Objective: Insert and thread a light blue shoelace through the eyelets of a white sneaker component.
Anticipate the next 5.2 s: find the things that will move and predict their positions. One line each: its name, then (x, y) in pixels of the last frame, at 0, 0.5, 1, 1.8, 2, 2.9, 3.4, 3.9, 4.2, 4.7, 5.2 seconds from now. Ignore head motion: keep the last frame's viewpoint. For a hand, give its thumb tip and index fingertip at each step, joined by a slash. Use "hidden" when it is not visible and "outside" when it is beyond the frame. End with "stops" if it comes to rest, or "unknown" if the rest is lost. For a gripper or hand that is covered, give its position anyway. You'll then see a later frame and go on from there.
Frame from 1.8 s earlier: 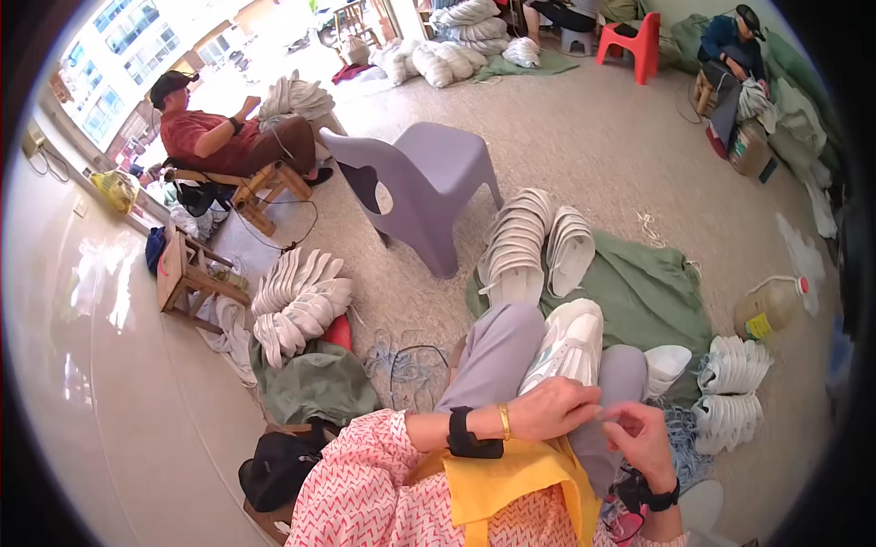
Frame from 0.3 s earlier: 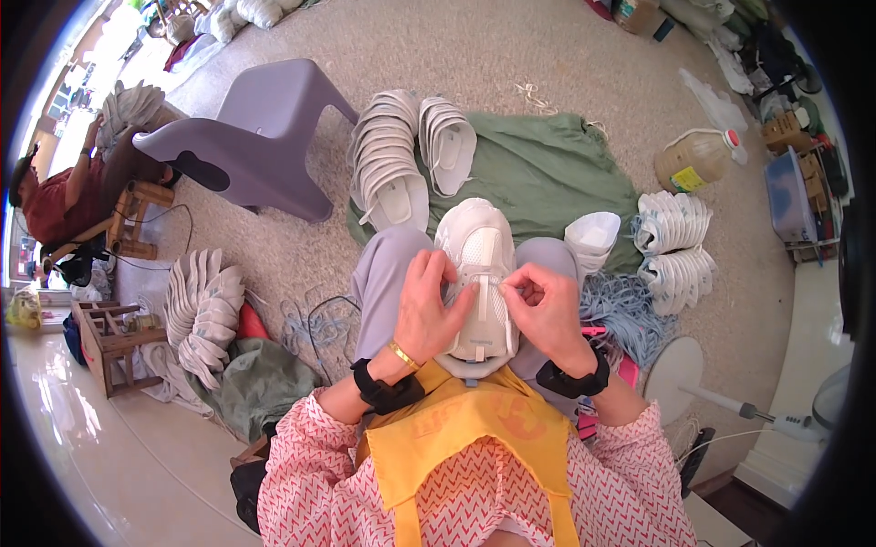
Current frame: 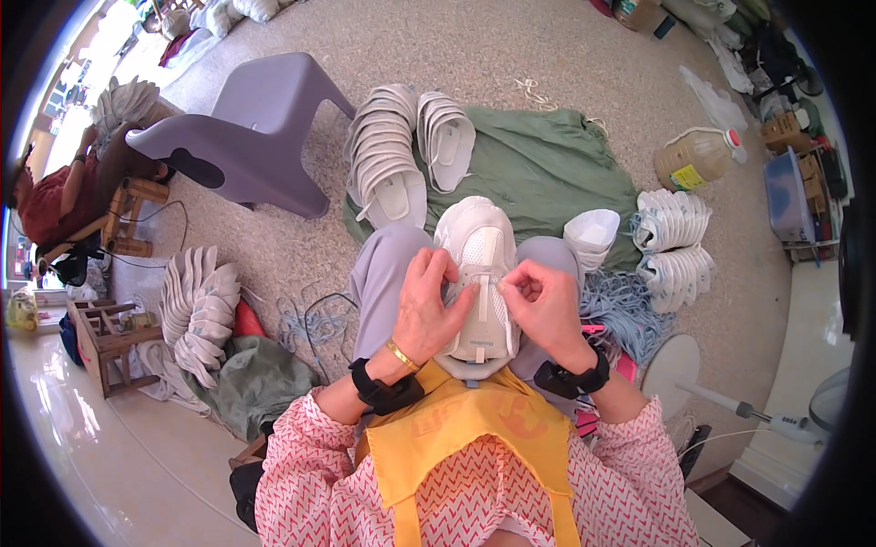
light blue shoelace: (495, 282) (496, 281) (499, 279) (474, 276) (474, 276) (469, 272) (503, 279) (489, 283) (490, 280) (474, 276) (470, 276)
left hand: (471, 286)/(450, 278) (470, 286)/(459, 272) (469, 280)/(473, 270) (391, 277)/(389, 268) (408, 282)/(411, 271) (156, 252)/(156, 251) (65, 284)/(67, 280) (57, 368)/(59, 369) (78, 262)/(76, 260) (334, 343)/(328, 341) (431, 319)/(420, 322)
right hand: (502, 282)/(507, 285) (501, 285)/(503, 279) (499, 285)/(503, 275) (525, 296)/(518, 275) (524, 292)/(518, 272) (672, 289)/(665, 282) (737, 313)/(732, 304) (744, 276)/(741, 273) (741, 321)/(738, 328) (572, 320)/(567, 315) (496, 284)/(500, 275)

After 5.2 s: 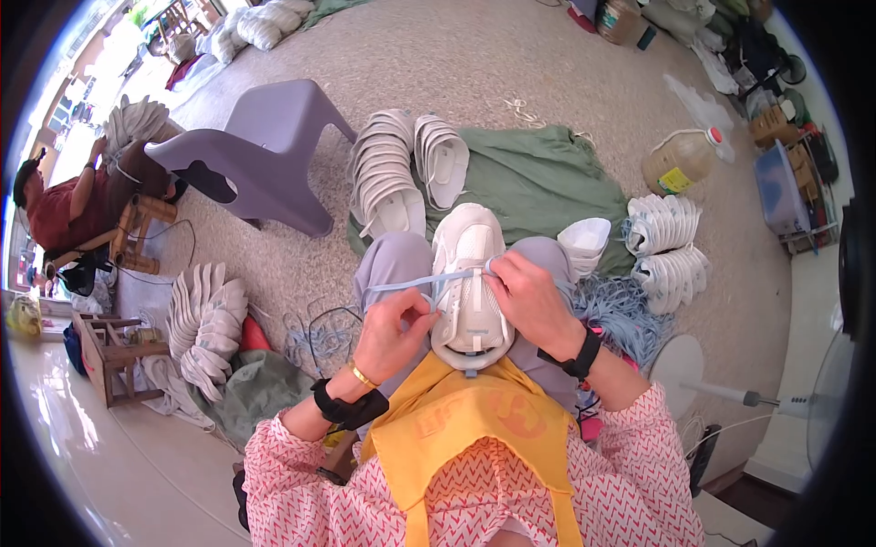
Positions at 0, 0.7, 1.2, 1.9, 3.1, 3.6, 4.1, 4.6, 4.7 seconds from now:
light blue shoelace: (465, 273) (473, 277) (474, 275) (474, 273) (474, 272) (473, 269) (474, 269) (487, 273) (488, 273)
left hand: (431, 316)/(420, 319) (426, 300)/(422, 298) (428, 291)/(426, 289) (451, 268)/(446, 265) (450, 271)/(448, 264) (452, 266)/(443, 259) (462, 278)/(452, 263) (483, 283)/(466, 254) (483, 284)/(466, 255)
right hand: (489, 280)/(492, 271) (549, 215)/(547, 202) (532, 297)/(521, 296) (513, 259)/(512, 258) (503, 266)/(504, 258) (496, 263)/(500, 254) (499, 290)/(500, 262) (505, 274)/(497, 261) (507, 275)/(498, 264)

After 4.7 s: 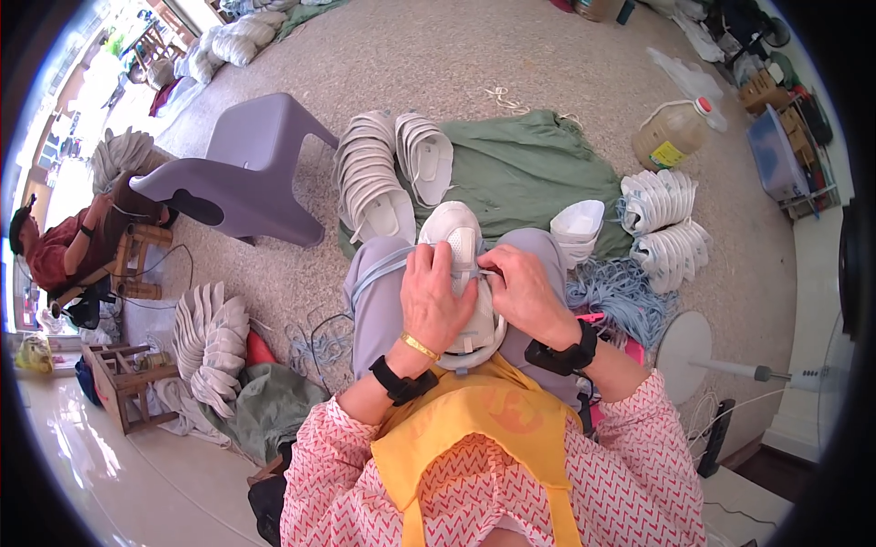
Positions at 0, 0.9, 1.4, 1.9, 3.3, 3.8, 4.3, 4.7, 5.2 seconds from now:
light blue shoelace: (474, 272) (429, 251) (452, 271) (449, 272) (454, 277) stops
left hand: (470, 283)/(450, 256) (467, 287)/(475, 271) (447, 307)/(441, 284) (442, 294)/(443, 259) (441, 292)/(446, 267) (442, 286)/(446, 262) stops
right hand: (494, 271)/(484, 261) (483, 274)/(484, 267) (474, 287)/(476, 276) (462, 288)/(459, 279) (452, 281)/(463, 273) stops

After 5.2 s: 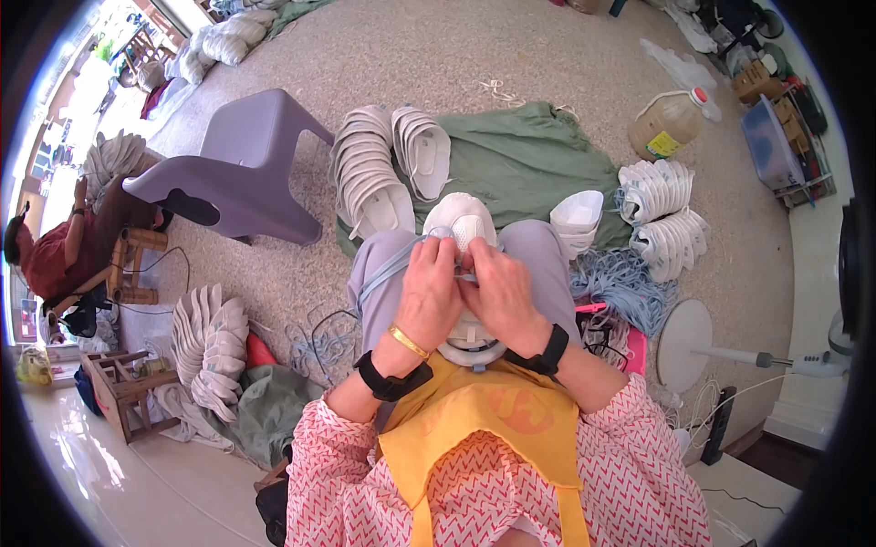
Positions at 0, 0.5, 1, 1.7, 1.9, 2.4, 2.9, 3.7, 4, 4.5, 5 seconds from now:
light blue shoelace: (463, 275) (462, 271) (457, 266) (455, 258) (463, 259) (466, 253) (469, 263) (499, 296) (514, 275) (508, 254) (508, 251)
left hand: (449, 277)/(457, 256) (449, 277)/(454, 256) (446, 272)/(451, 254) (445, 270)/(446, 256) (442, 271)/(439, 259) (451, 266)/(449, 260) (444, 271)/(441, 267) (495, 316)/(503, 311) (505, 287)/(512, 285) (504, 271)/(505, 276) (504, 268)/(503, 278)
right hand: (461, 275)/(471, 260) (464, 276)/(466, 265) (466, 275)/(467, 266) (468, 275)/(467, 267) (477, 295)/(476, 284) (470, 282)/(473, 274) (496, 327)/(497, 325) (551, 323)/(542, 297) (546, 270)/(542, 238) (528, 250)/(517, 201) (521, 259)/(509, 249)

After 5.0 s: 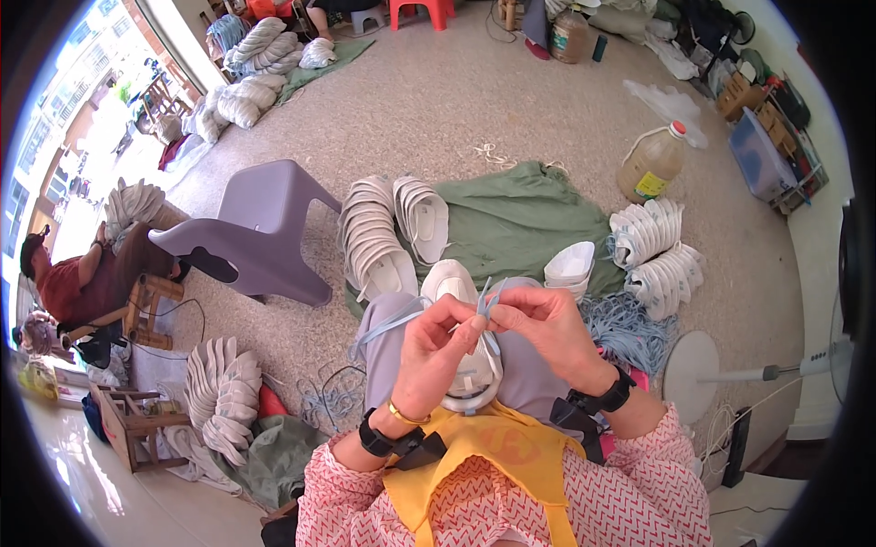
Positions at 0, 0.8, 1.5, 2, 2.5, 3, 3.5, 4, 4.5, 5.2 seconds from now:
light blue shoelace: (483, 305) (468, 315) (503, 286) (535, 216) (494, 356) (451, 328) stops
left hand: (479, 320)/(479, 328) (462, 339)/(452, 310) (460, 330)/(451, 302) (450, 307)/(447, 289) (418, 368)/(402, 365) (305, 385)/(301, 392) (430, 319)/(414, 316) (429, 326)/(418, 314) (424, 322)/(420, 314) (430, 333)/(426, 324)
right hand: (495, 312)/(486, 303) (507, 284)/(503, 291) unknown

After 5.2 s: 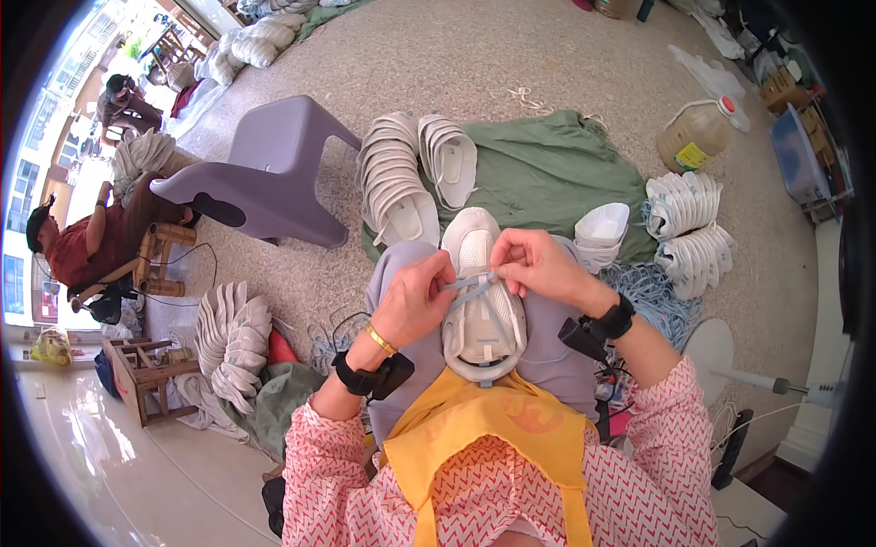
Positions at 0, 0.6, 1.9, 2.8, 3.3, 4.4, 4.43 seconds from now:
left hand: (450, 291)/(446, 281) (454, 283)/(449, 273) (449, 274)/(443, 267) (459, 288)/(452, 279) (466, 306)/(454, 301) (461, 314)/(449, 310) (459, 317)/(446, 313)
right hand: (496, 272)/(493, 267) (492, 270)/(495, 264) (505, 264)/(506, 257) (555, 332)/(563, 329) (515, 272)/(518, 262) (510, 270)/(508, 254) (509, 271)/(507, 255)

